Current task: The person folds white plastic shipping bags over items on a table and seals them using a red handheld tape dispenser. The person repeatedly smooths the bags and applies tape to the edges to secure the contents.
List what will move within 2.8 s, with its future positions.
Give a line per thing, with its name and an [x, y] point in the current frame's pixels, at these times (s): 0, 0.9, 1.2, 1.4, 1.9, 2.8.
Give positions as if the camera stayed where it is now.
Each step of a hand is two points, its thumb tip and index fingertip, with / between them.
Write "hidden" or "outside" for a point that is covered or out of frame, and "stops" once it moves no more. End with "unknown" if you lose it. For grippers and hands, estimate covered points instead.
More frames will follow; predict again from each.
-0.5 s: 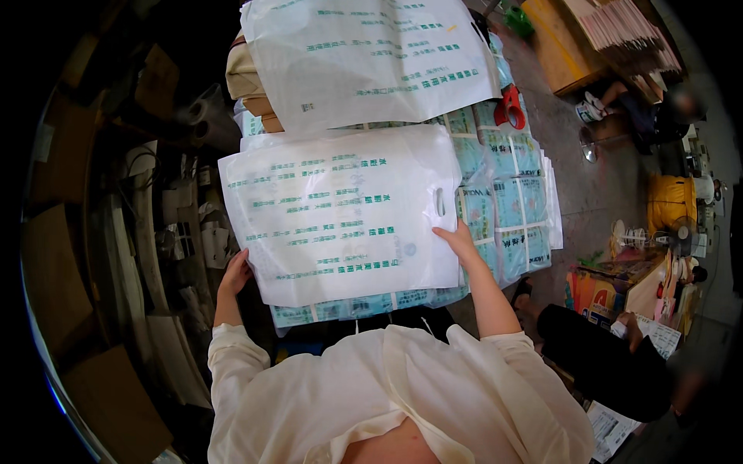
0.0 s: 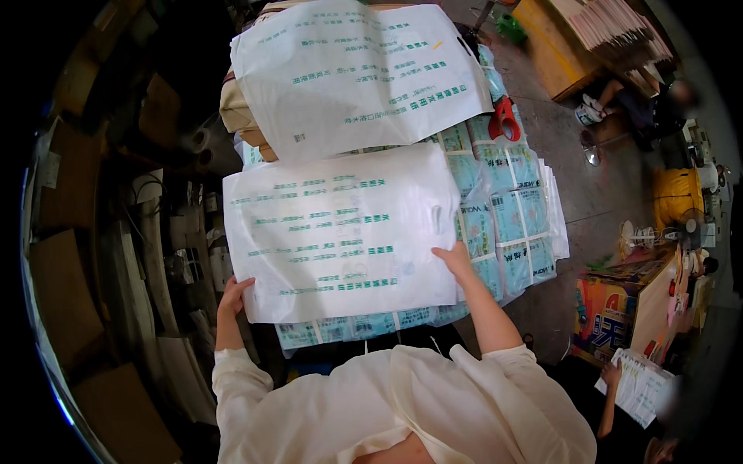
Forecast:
white plastic bag with green text and yellow Gouache logo: [345, 235] [409, 231] [407, 236] [417, 242] [428, 242] [542, 234]
left hand: [253, 281]/[249, 271] [352, 260]/[363, 257] [376, 272]/[361, 262] [380, 273]/[360, 260] [379, 225]/[357, 206] [541, 252]/[531, 247]
right hand: [434, 251]/[437, 241] [389, 268]/[399, 239] [456, 253]/[467, 241] [462, 259]/[469, 248] [473, 268]/[482, 257] [542, 293]/[554, 269]

